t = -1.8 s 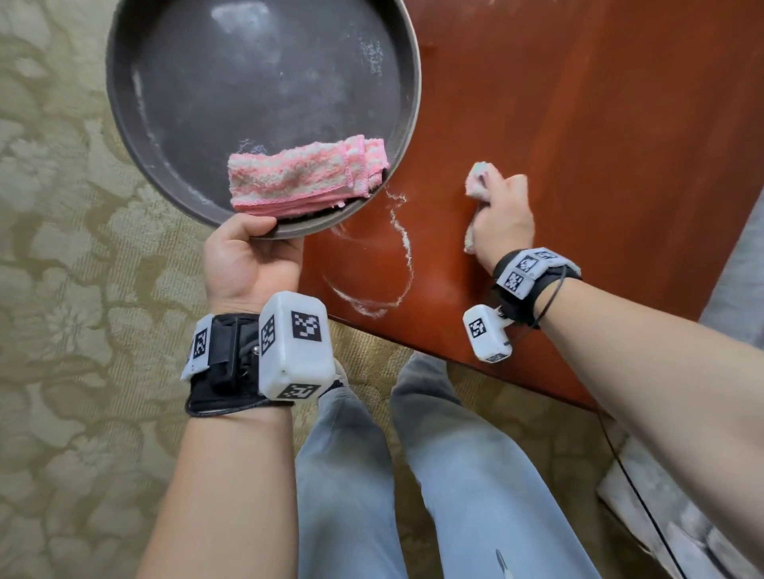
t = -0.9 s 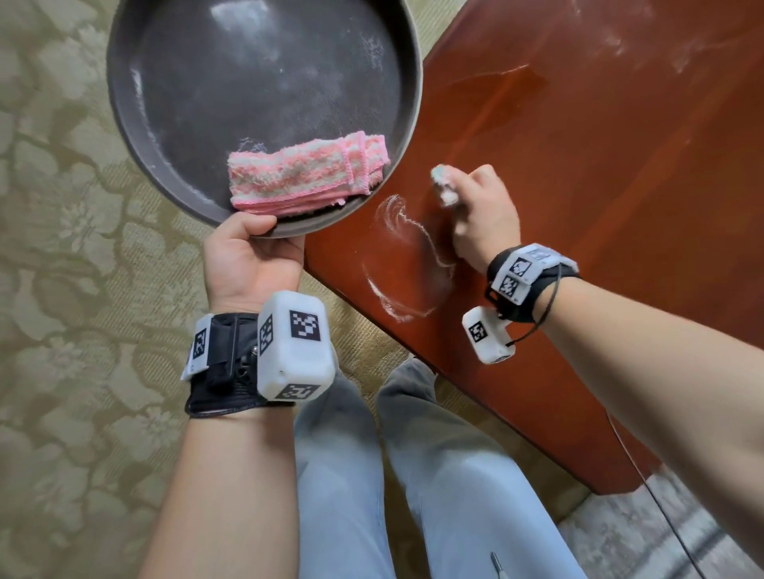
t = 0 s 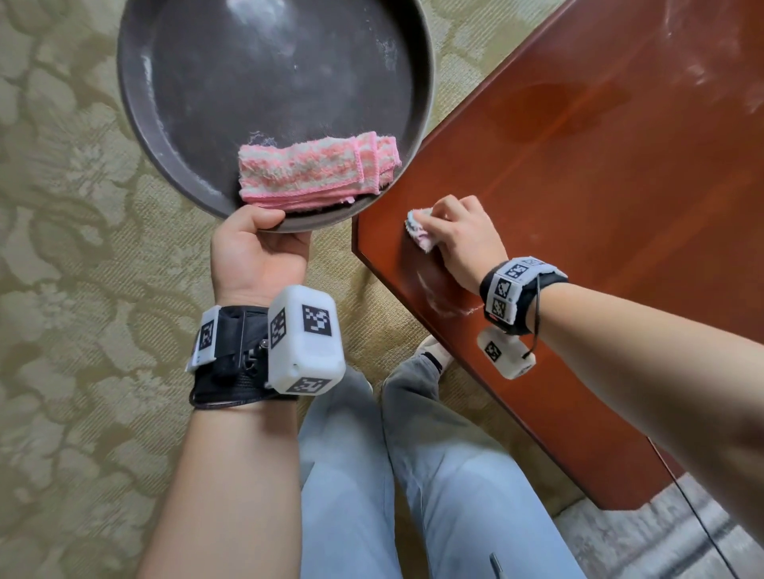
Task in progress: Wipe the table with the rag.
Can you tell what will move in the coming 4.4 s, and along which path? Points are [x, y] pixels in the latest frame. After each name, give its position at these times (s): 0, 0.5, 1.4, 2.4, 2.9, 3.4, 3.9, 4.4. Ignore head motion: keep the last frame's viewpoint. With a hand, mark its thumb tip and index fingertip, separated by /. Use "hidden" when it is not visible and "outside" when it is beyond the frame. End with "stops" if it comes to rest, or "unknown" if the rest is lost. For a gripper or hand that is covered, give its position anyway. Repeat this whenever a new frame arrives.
round dark tray: [276, 81] [259, 107] [238, 124] [342, 124] [346, 98] [398, 86] [451, 98] [393, 117]
folded pink striped cloth: [316, 173] [302, 191] [288, 207] [368, 205] [369, 182] [412, 176] [452, 185] [405, 205]
rolled grey-pink rag: [421, 230] [443, 174] [402, 268] [586, 199] [483, 207] [508, 217] [597, 233] [464, 269]
left hand: [288, 216]/[285, 177] [276, 236]/[272, 201] [264, 255]/[256, 221] [337, 249]/[332, 211] [338, 222]/[337, 183] [378, 217]/[377, 176] [418, 223]/[421, 186] [373, 245]/[376, 204]
right hand: [434, 231]/[419, 224] [447, 168]/[439, 162] [407, 264]/[406, 265] [602, 219]/[591, 193] [503, 217]/[483, 197] [526, 231]/[504, 210] [610, 254]/[594, 224] [479, 280]/[462, 258]

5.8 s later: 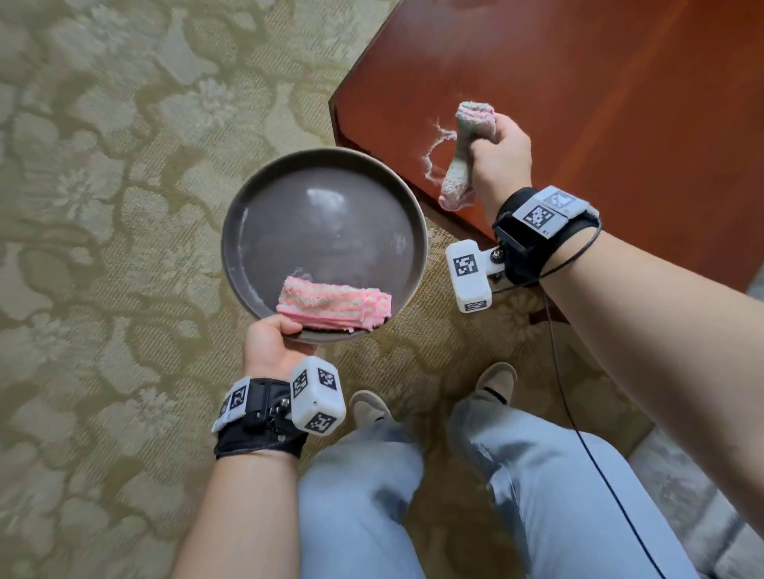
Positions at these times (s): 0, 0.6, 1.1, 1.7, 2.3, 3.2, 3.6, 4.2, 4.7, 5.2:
round dark tray: [325, 245] [375, 252] [402, 237] [405, 237] [403, 240] [401, 245] stops
folded pink striped cloth: [333, 304] [375, 296] [395, 277] [396, 273] [396, 277] [395, 279] stops
rolled grey-pink rag: [466, 153] [468, 131] [514, 129] [506, 129] [461, 132] [406, 181] [429, 191] [487, 116] [400, 109] [380, 187]
left hand: [304, 332]/[305, 309] [350, 312]/[342, 300] [368, 287]/[366, 273] [367, 285]/[368, 265] [364, 290]/[370, 266] [363, 292]/[372, 271] [362, 295]/[369, 275] [359, 295]/[371, 274] [356, 293]/[371, 271] [364, 294]/[377, 281]
right hand: [478, 156]/[460, 123] [481, 127]/[465, 100] [522, 117]/[507, 123] [522, 142]/[508, 134] [474, 137]/[464, 134] [399, 182]/[414, 182] [418, 172]/[420, 192] [508, 142]/[495, 114] [393, 107]/[399, 122] [390, 179]/[368, 181]

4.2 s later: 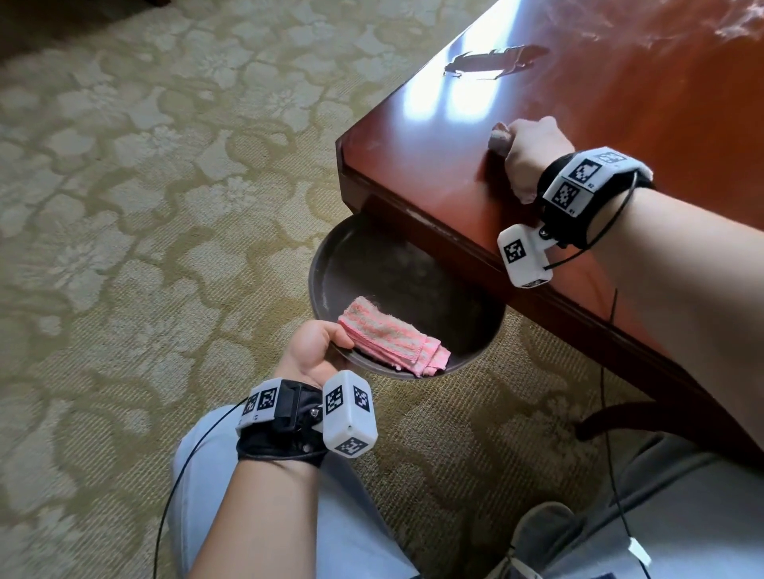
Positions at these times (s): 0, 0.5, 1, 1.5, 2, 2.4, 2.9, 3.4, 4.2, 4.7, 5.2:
folded pink striped cloth: [394, 338] [391, 336] [398, 335] [412, 333] [410, 335] [409, 337] [398, 338] [393, 336] stops
rolled grey-pink rag: [503, 149] [408, 138] [384, 211] [571, 164] [508, 175] [424, 213] [479, 231] [461, 263] [450, 252] [425, 235] [418, 228]
left hand: [350, 348]/[368, 330] [346, 343]/[369, 324] [356, 345]/[375, 332] [372, 349]/[385, 335] [368, 348]/[378, 327] [366, 349]/[378, 328] [356, 353]/[366, 329] [351, 349]/[361, 324] [350, 346]/[365, 320] [349, 344]/[363, 321] [347, 350]/[362, 326]
right hand: [530, 172]/[510, 150] [401, 137]/[407, 151] [396, 202]/[370, 205] [581, 185]/[563, 172] [538, 199]/[516, 187] [427, 208]/[413, 226] [484, 234]/[470, 226] [475, 262]/[458, 257] [466, 255]/[456, 251] [441, 234]/[424, 223] [440, 227]/[415, 212]

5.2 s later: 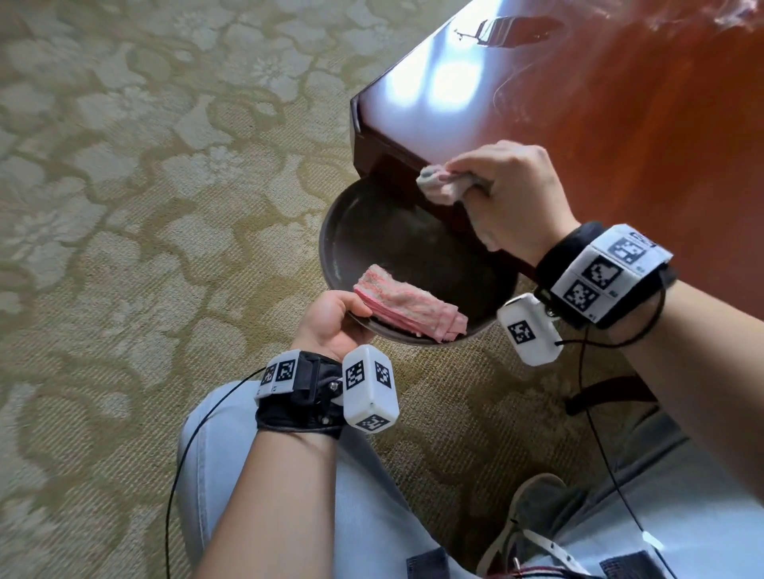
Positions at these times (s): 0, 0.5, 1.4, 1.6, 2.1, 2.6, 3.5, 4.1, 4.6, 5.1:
rolled grey-pink rag: [450, 190] [416, 175] [446, 189] [436, 237] [500, 175] [459, 205] [464, 181] [460, 164] [414, 178] [409, 200]
right hand: [474, 188]/[448, 172] [435, 164]/[415, 174] [462, 184]/[445, 177] [447, 221]/[426, 221] [510, 167]/[500, 155] [481, 212]/[458, 208] [473, 161]/[452, 154] [484, 171]/[437, 158] [417, 175]/[415, 180] [404, 191]/[418, 185]

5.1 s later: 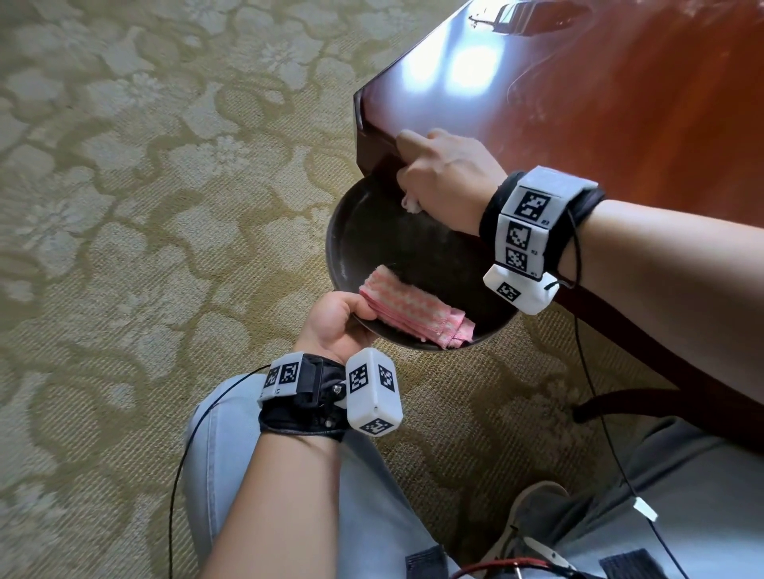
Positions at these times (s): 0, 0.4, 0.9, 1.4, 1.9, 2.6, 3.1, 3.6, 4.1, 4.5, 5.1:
rolled grey-pink rag: [412, 203] [458, 253] [506, 174] [487, 223] [443, 193] [459, 192] [480, 151] [407, 168] [385, 154] [434, 191] [499, 186]
left hand: [371, 317]/[385, 293] [374, 318]/[385, 293] [377, 323]/[387, 300] [377, 322]/[388, 298] [376, 316]/[386, 292] [374, 326]/[389, 303] [373, 326]/[375, 300] [364, 324]/[380, 305] [361, 327]/[375, 309] [365, 329]/[381, 309] [372, 335]/[384, 317]
right hand: [406, 194]/[422, 188] [474, 259]/[484, 256] [524, 172]/[491, 159] [502, 217]/[476, 208] [465, 190]/[440, 177] [472, 179]/[443, 176] [502, 161]/[476, 154] [420, 161]/[395, 168] [391, 149]/[379, 149] [447, 186]/[446, 197] [509, 177]/[494, 184]

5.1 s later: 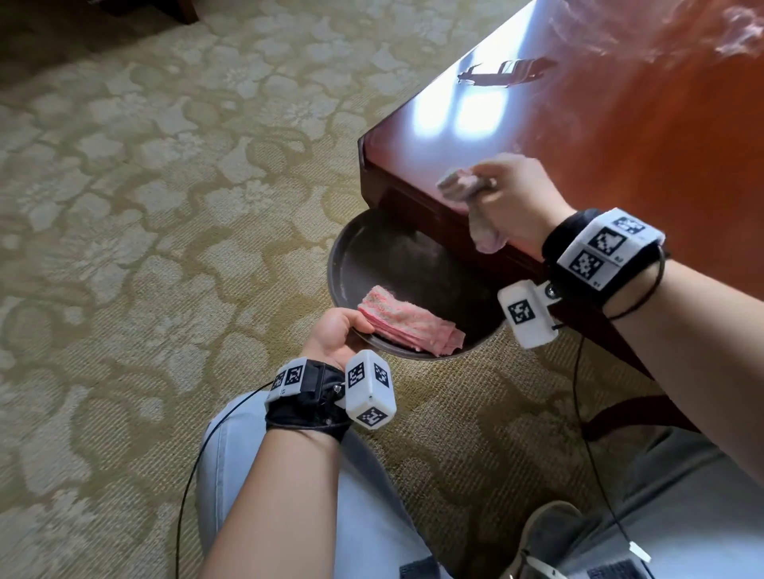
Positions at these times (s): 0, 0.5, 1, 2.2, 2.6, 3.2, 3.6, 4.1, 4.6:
round dark tray: [418, 279] [423, 279] [423, 278] [432, 279] [429, 279] [375, 299] [307, 256] hidden hidden
folded pink striped cloth: [411, 322] [414, 322] [414, 321] [421, 321] [419, 322] [369, 348] [305, 327] hidden hidden
rolled grey-pink rag: [474, 205] [443, 211] [429, 242] [532, 196] [442, 208] [382, 253] [336, 150] hidden hidden
left hand: [371, 334]/[383, 321] [375, 333]/[393, 324] [375, 332]/[390, 319] [379, 332]/[396, 320] [378, 331]/[396, 318] [328, 366]/[343, 353] [236, 364]/[263, 341] unknown
right hand: [482, 198]/[470, 204] [459, 204]/[441, 206] [426, 234]/[435, 227] [524, 200]/[529, 177] [440, 216]/[428, 203] [367, 228]/[361, 215] [328, 96]/[307, 115] unknown

